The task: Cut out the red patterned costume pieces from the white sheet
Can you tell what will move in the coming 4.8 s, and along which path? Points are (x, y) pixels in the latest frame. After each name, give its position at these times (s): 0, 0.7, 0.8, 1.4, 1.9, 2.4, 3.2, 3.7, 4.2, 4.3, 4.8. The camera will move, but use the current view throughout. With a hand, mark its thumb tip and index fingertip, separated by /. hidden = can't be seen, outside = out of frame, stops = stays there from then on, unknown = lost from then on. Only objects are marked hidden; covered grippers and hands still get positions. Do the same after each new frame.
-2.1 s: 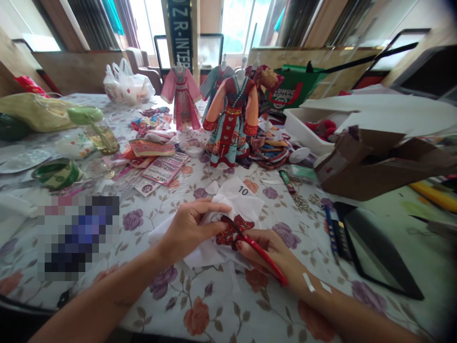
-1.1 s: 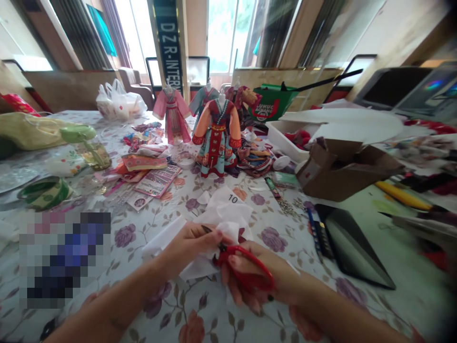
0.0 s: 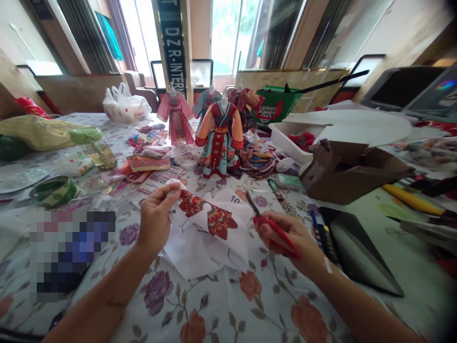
red-handled scissors: (270, 228) (258, 260) (258, 261) (256, 264) (264, 224) (243, 208) (257, 238) (258, 268) stops
white sheet with red patterned pieces: (207, 227) (218, 234) (218, 234) (217, 238) (216, 238) (212, 235) (220, 242) stops
left hand: (183, 191)/(181, 184) (215, 234)/(219, 223) (215, 238)/(221, 225) (215, 241)/(222, 230) (211, 229)/(217, 211) (205, 216)/(209, 198) (216, 236)/(223, 225) (218, 246)/(221, 233) (213, 237)/(216, 232) (212, 235)/(214, 231) (216, 243)/(219, 237)
right hand: (258, 224)/(264, 233) (248, 266)/(258, 273) (249, 269)/(259, 276) (245, 270)/(260, 277) (240, 239)/(253, 233) (224, 225)/(232, 215) (240, 242)/(245, 248) (242, 276)/(259, 279) stops

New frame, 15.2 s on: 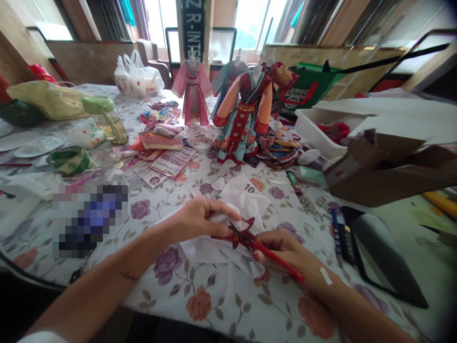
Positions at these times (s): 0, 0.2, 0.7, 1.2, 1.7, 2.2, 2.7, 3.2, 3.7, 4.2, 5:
red-handled scissors: (266, 252) (265, 252) (287, 219) (288, 217) (286, 218) (293, 214) (295, 216) (317, 211) (310, 210) (314, 212) (298, 219)
white sheet with red patterned pieces: (229, 232) (229, 232) (233, 234) (236, 236) (225, 221) (229, 224) (231, 226) (231, 227) (230, 224) (234, 228) (232, 227)
left hand: (234, 234)/(242, 219) (234, 234)/(243, 219) (236, 230)/(245, 207) (238, 238)/(251, 204) (221, 161)/(226, 157) (225, 195)/(214, 199) (229, 188)/(220, 180) (237, 218)/(236, 190) (226, 198)/(227, 182) (248, 222)/(242, 209) (247, 208)/(247, 206)
right hand: (249, 260)/(264, 266) (250, 262)/(266, 263) (261, 230)/(262, 220) (262, 219)/(273, 219) (262, 226)/(271, 224) (270, 213)/(278, 216) (269, 219)/(277, 220) (288, 206)/(294, 212) (284, 209)/(291, 210) (285, 214)/(293, 214) (275, 218)/(280, 220)

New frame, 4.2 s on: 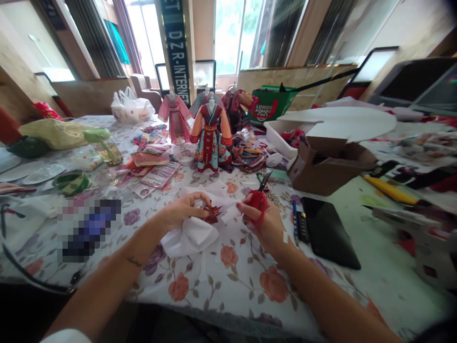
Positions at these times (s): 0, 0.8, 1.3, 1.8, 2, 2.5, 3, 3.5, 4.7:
red-handled scissors: (258, 199) (248, 206) (231, 216) (223, 204) (238, 201) (235, 213) (231, 227) (228, 227) (220, 224)
white sheet with red patterned pieces: (203, 219) (201, 219) (197, 225) (199, 223) (200, 220) (197, 210) (194, 210) (192, 211) (190, 210)
left hand: (211, 212)/(210, 204) (212, 203)/(214, 202) (217, 200)/(218, 207) (215, 198)/(215, 202) (210, 192)/(207, 180) (202, 189)/(201, 180) (195, 195)/(197, 194) (198, 201)/(196, 201) (198, 198)/(198, 193)
right hand: (238, 203)/(246, 203) (231, 207)/(238, 209) (229, 210)/(225, 224) (228, 214)/(225, 203) (233, 208)/(233, 201) (226, 211)/(232, 222) (220, 219)/(227, 237) (214, 226)/(227, 239) (209, 219)/(218, 239)

